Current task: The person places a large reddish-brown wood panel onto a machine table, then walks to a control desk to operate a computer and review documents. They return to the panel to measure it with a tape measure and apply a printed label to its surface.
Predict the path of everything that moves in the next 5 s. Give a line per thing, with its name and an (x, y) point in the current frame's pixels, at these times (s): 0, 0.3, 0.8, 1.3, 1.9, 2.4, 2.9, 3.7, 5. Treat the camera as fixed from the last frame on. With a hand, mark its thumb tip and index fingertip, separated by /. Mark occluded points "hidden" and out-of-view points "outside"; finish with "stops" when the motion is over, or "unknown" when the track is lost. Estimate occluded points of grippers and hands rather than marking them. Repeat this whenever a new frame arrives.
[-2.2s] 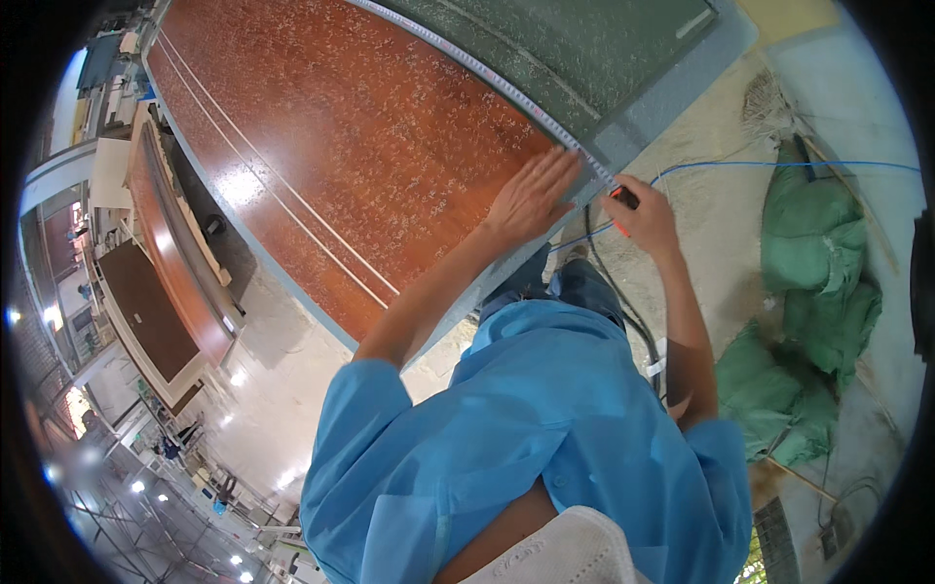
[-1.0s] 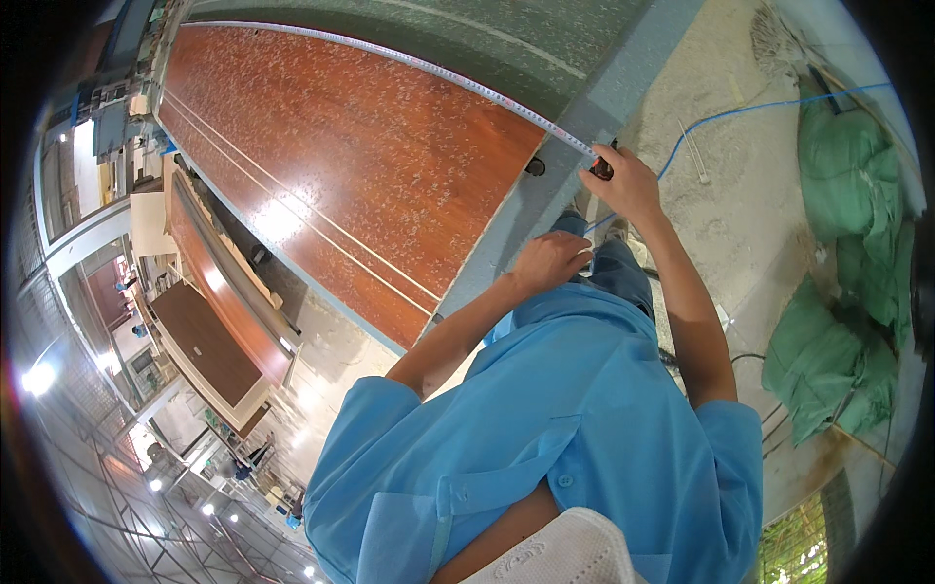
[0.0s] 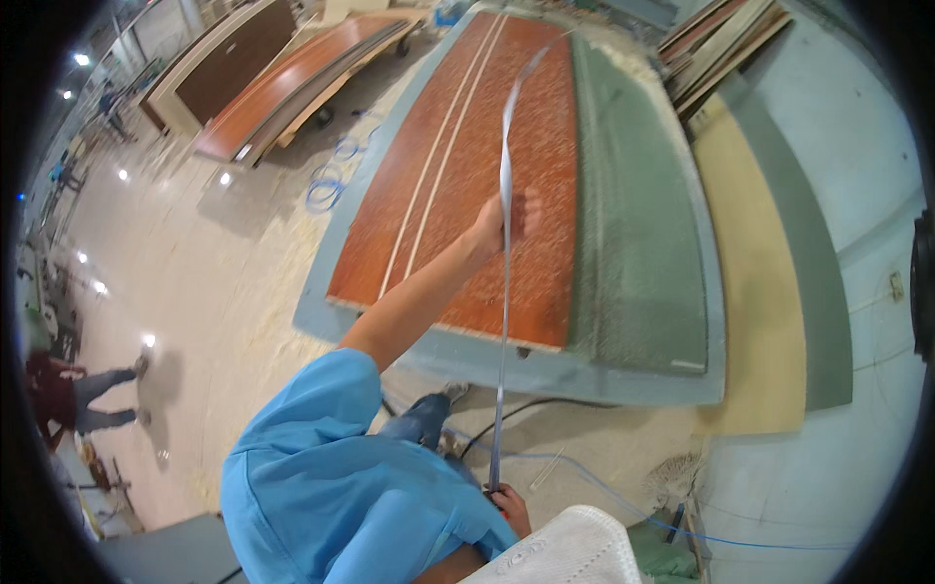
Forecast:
orange and black tape measure: (494, 496) (512, 512) (451, 469) (350, 447) (301, 430) (274, 437) (253, 512) (199, 421) hidden
left hand: (505, 180)/(530, 193) (351, 185)/(360, 188) (151, 318)/(154, 316) (281, 419)/(294, 425) (284, 407)/(307, 414) (258, 411)/(274, 421) (237, 489)/(250, 496) (173, 417)/(182, 411) unknown
right hand: (498, 489)/(491, 480) (500, 501)/(495, 495) (423, 465)/(419, 453) (317, 444)/(332, 425) (438, 293)/(448, 272) (449, 296)/(454, 279) (703, 330)/(706, 328) (220, 361)/(217, 359) unknown

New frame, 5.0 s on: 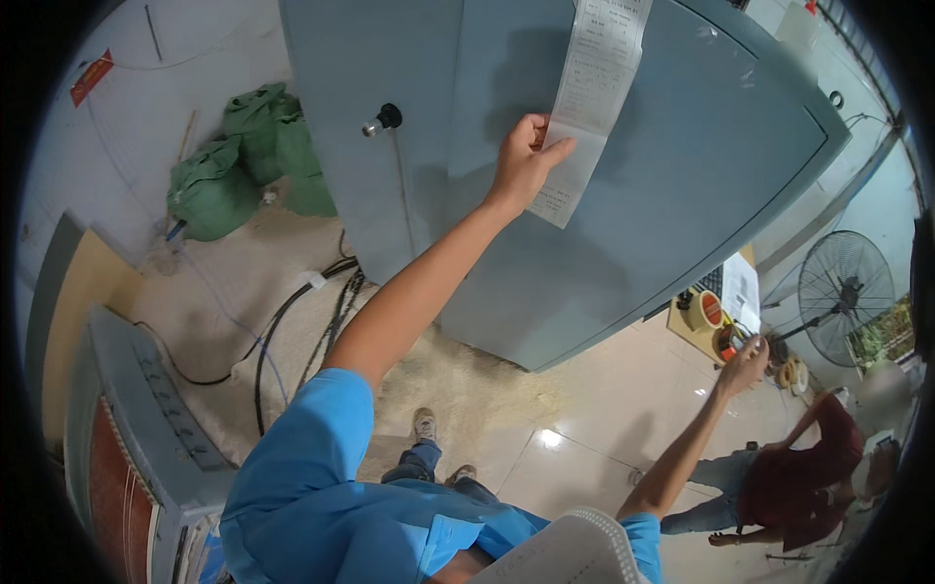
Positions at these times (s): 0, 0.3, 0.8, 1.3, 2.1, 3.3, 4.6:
white printed label: (593, 88) (593, 88) (593, 90) (591, 85) (749, 248) (238, 459) (122, 451)
long white label backing strip: (587, 109) (592, 100) (591, 94) (587, 106) (534, 128) hidden hidden
left hand: (571, 139)/(557, 123) (571, 143)/(572, 139) (565, 160)/(568, 150) (572, 157)/(577, 149) (483, 120)/(497, 116) (235, 433)/(274, 436) (133, 462)/(136, 467)
right hand: (751, 331)/(763, 335) (639, 200)/(646, 176) (574, 154)/(579, 144) (615, 127)/(617, 124) (792, 260)/(785, 255) (281, 446)/(274, 446) (134, 437)/(138, 435)

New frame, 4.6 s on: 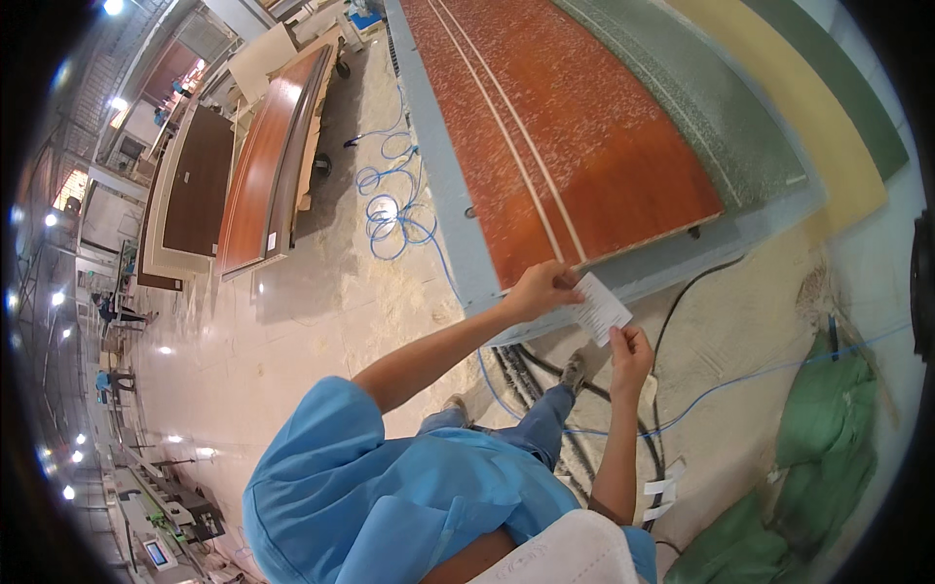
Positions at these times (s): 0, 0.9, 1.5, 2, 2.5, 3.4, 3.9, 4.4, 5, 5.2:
white printed label: (599, 308) (527, 302) (424, 349) (366, 405) (353, 318) (514, 237) (479, 190) (516, 231) stops
left hand: (581, 297)/(576, 284) (510, 303)/(509, 303) (409, 350)/(408, 351) (354, 410)/(353, 413) (342, 320)/(347, 317) (520, 225)/(518, 217) (470, 182)/(473, 181) (519, 221)/(517, 212) (525, 224)/(519, 205) (525, 225)/(518, 206)
right hand: (617, 328)/(616, 336) (555, 322)/(560, 328) (528, 239)/(549, 212) (515, 198)/(548, 182) (398, 331)/(396, 319) (527, 256)/(529, 269) (412, 313)/(417, 302) (536, 244)/(538, 259) stops

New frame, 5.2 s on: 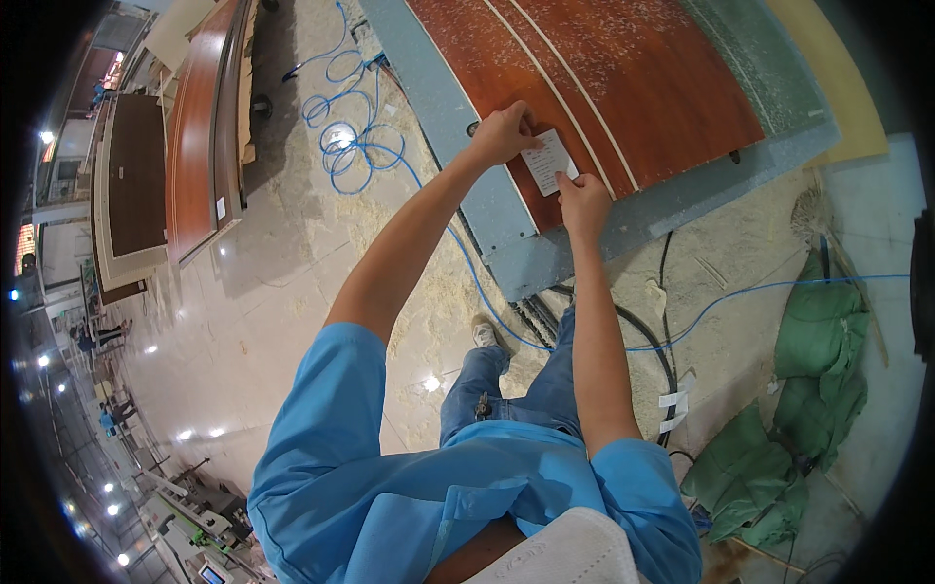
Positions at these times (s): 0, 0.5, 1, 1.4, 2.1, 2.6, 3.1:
left hand: (540, 148)/(527, 124) (537, 137)/(523, 111) (434, 265)/(425, 253) (344, 370)/(345, 372) (347, 402)/(362, 406) (365, 415)/(380, 408) (326, 494)/(344, 505)
right hand: (559, 175)/(566, 192) (563, 177)/(575, 188) (522, 117)/(554, 93) (527, 127)/(568, 105) (509, 433)/(506, 437) (435, 494)/(434, 489) (321, 503)/(333, 501)

